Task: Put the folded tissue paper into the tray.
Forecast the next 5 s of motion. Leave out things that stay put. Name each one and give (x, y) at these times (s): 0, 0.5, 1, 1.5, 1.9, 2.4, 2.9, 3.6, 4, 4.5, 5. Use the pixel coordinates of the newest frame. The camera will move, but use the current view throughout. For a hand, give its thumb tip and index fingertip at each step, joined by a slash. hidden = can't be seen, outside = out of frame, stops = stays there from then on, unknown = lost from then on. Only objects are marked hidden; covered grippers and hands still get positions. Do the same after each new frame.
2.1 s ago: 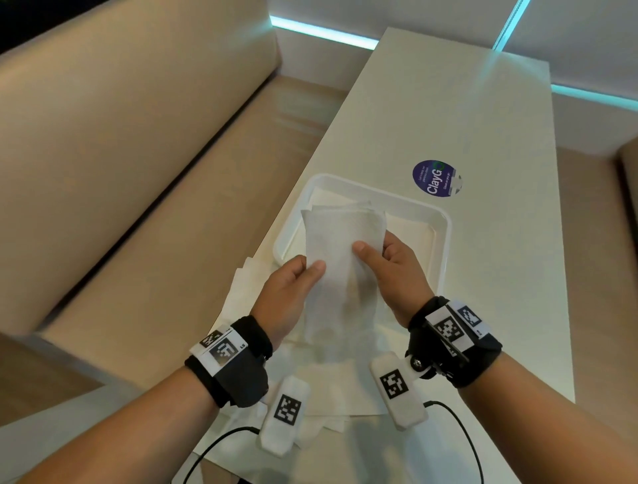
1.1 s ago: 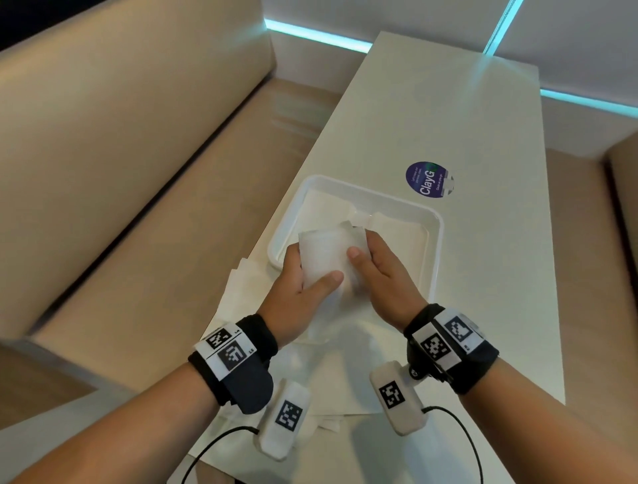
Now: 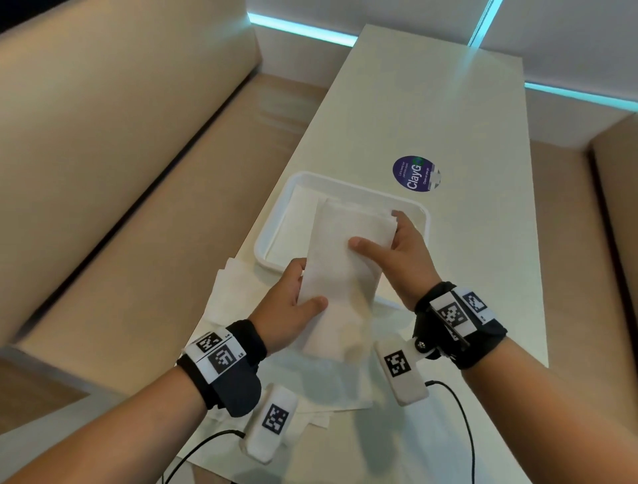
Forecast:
folded white tissue stack: (344, 277) (350, 282) (386, 246) (390, 247) (381, 251) stops
folded white tissue stack: (324, 379) (324, 379) (324, 379) (324, 379) (324, 379) (324, 379) (324, 379) (324, 379) (324, 379) (324, 379) (314, 361)
left hand: (324, 296)/(321, 266) (335, 292)/(333, 265) (357, 276)/(354, 273) (363, 283)/(356, 274) (353, 281)/(353, 280) (353, 282)/(352, 282) (344, 277)/(338, 274) (340, 277)/(332, 275) (341, 276)/(333, 274) (290, 345)/(289, 302) (300, 329)/(306, 314)
right hand: (353, 239)/(369, 215) (355, 231)/(355, 206) (399, 209)/(398, 196) (395, 214)/(393, 196) (389, 222)/(388, 213) (384, 225)/(389, 214) (361, 222)/(353, 214) (359, 231)/(342, 236) (357, 227)/(344, 228) (327, 330)/(319, 314) (336, 352)/(348, 337)

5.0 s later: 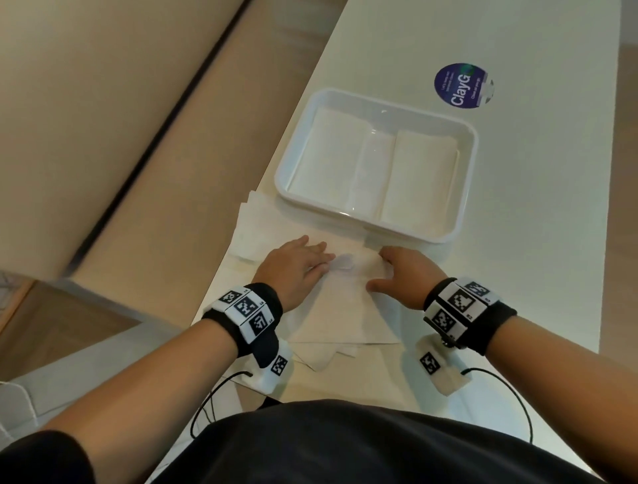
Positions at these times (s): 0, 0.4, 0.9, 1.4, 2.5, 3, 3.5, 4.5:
folded white tissue stack: (341, 294) (342, 264) (352, 246) (363, 217) (371, 218) (355, 221) (351, 222) (236, 266)
left hand: (327, 261)/(333, 247) (304, 216)/(302, 232) (302, 178)/(307, 193) (322, 158)/(329, 170) (346, 176)/(363, 182) (327, 168)/(351, 172) (335, 195)/(353, 179) (215, 241)/(226, 229)
right hand: (364, 284)/(377, 270) (387, 271)/(380, 258) (407, 237)/(397, 237) (380, 175)/(383, 166) (331, 185)/(338, 153) (322, 172)/(330, 135) (328, 150)/(335, 126) (333, 247)/(367, 233)

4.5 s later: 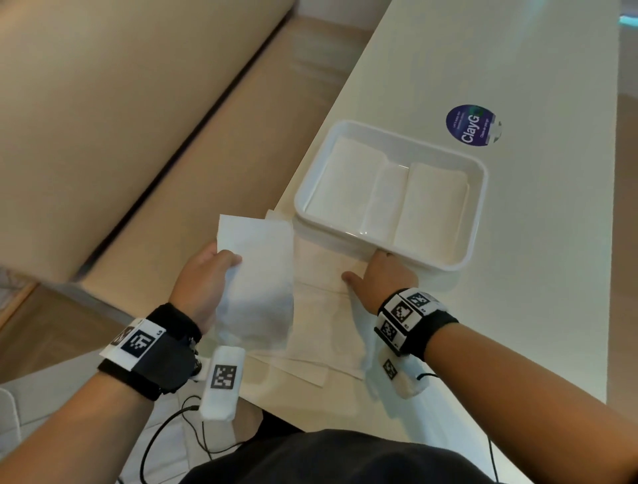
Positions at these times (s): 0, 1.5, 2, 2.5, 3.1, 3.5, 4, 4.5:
folded white tissue stack: (255, 281) (370, 215) (363, 207) (368, 199) (362, 204) (345, 194) (359, 183) (351, 202)
left hand: (237, 256)/(250, 245) (357, 176)/(367, 171) (350, 188)/(355, 164) (371, 208)/(345, 157) (357, 202)/(337, 164) (326, 182)/(305, 157) (367, 200)/(348, 170) (348, 189)/(354, 176)
right hand: (346, 268)/(379, 257) (395, 154)/(392, 135) (382, 162)/(415, 110) (362, 213)/(372, 174) (359, 210)/(376, 166) (353, 224)/(367, 192) (359, 209)/(372, 175) (368, 199)/(381, 183)

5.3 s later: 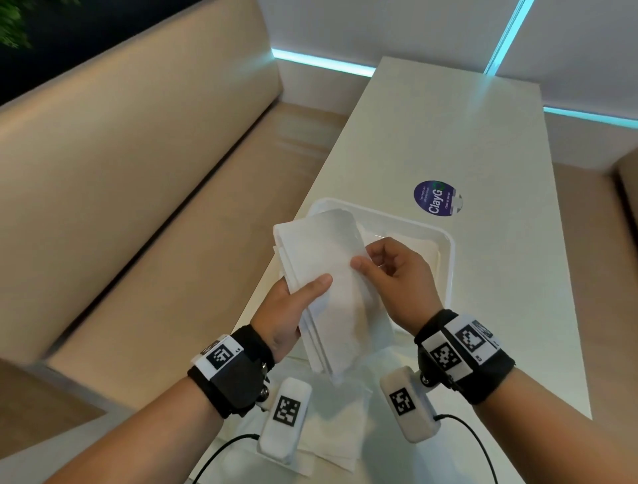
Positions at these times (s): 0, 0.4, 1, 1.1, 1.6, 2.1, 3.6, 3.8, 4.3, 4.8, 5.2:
folded white tissue stack: (331, 289) (327, 287) (331, 288) (331, 286) (330, 293) (333, 295) (340, 304) (333, 304) (330, 305) (335, 312) (334, 298)
single folded white tissue: hidden hidden hidden hidden hidden hidden (354, 305) (356, 300) (362, 301) (371, 309) (377, 299)
left hand: (329, 277)/(333, 263) (321, 254)/(332, 254) (302, 252)/(324, 253) (300, 249)/(325, 254) (290, 247)/(329, 256) (285, 244)/(334, 249) (317, 253)/(340, 267) (321, 258)/(340, 271) (344, 288)/(349, 276) (343, 300)/(349, 288) (341, 289)/(347, 279)
right hand: (355, 256)/(361, 259) (348, 260)/(359, 257) (360, 264)/(364, 261) (357, 266)/(362, 261) (350, 281)/(355, 279) (350, 283)/(358, 281) (347, 236)/(346, 238) (359, 227)/(356, 230) (381, 228)/(377, 232) (373, 243)/(384, 236) (385, 249)/(383, 244)

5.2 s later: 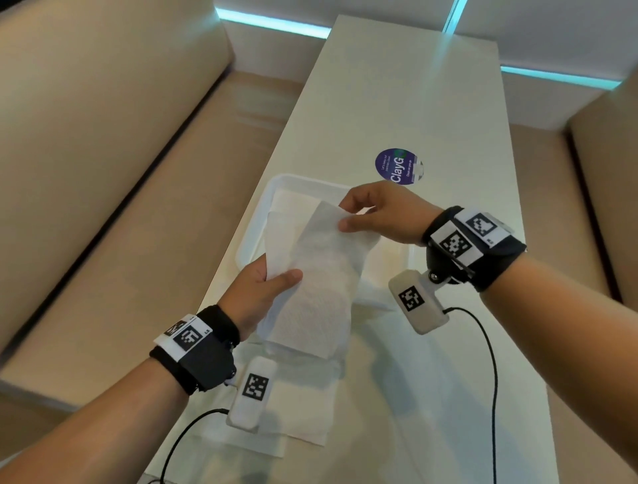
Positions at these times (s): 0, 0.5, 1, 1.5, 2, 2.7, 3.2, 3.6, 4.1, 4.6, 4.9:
folded white tissue stack: (291, 279) (289, 261) (291, 246) (294, 224) (292, 237) (287, 246) (288, 238) (292, 228) (281, 224) (279, 227) (281, 230)
single folded white tissue: (324, 279) (377, 247) (372, 253) (377, 229) stops
left hand: (297, 270)/(304, 259) (275, 248)/(281, 237) (278, 239)/(284, 227) (289, 225)/(282, 205) (260, 208)/(262, 194) (275, 217)/(257, 200) (280, 217)/(264, 203) (278, 222)/(273, 207) (266, 242)/(255, 234) (262, 255)/(255, 242) (257, 262)/(244, 241)
right hand: (340, 224)/(339, 219) (387, 201)/(382, 196) (381, 213)/(374, 209) (330, 189)/(326, 211) (311, 248)/(319, 234) (299, 256)/(308, 232) (304, 247)/(311, 236) (310, 222)/(308, 212) (305, 223)/(309, 225) (295, 235)/(312, 226) (303, 238)/(310, 231)

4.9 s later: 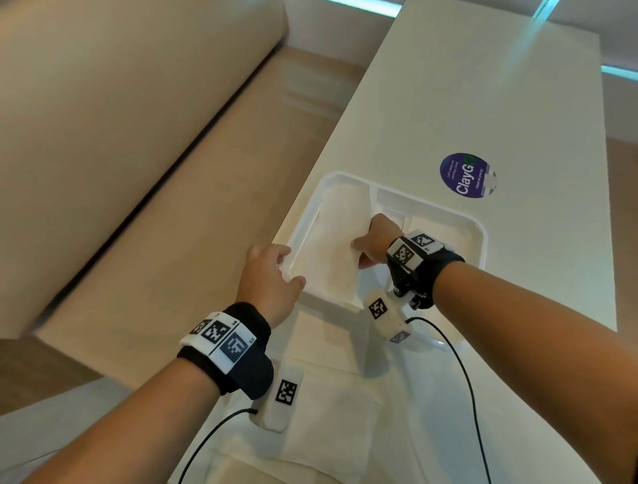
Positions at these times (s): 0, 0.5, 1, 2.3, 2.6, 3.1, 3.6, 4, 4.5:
loose white tissue bunch: (324, 411) (324, 411) (324, 411) (303, 411) (306, 412) (329, 379) (384, 330) (384, 321) (377, 293)
left hand: (303, 273)/(290, 246) (304, 276)/(284, 246) (296, 280)/(284, 256) (271, 411)/(250, 375) (274, 415)/(265, 403) (288, 368)/(291, 365) (357, 310)/(355, 304) (375, 268)/(369, 251) (386, 278)/(383, 260)
right hand: (353, 248)/(361, 240) (351, 242)/(362, 255) (350, 245)/(361, 237) (337, 377)/(330, 343) (335, 388)/(336, 344) (360, 372)/(369, 338) (404, 346)/(404, 289) (401, 318)/(400, 298) (377, 294)/(395, 247)

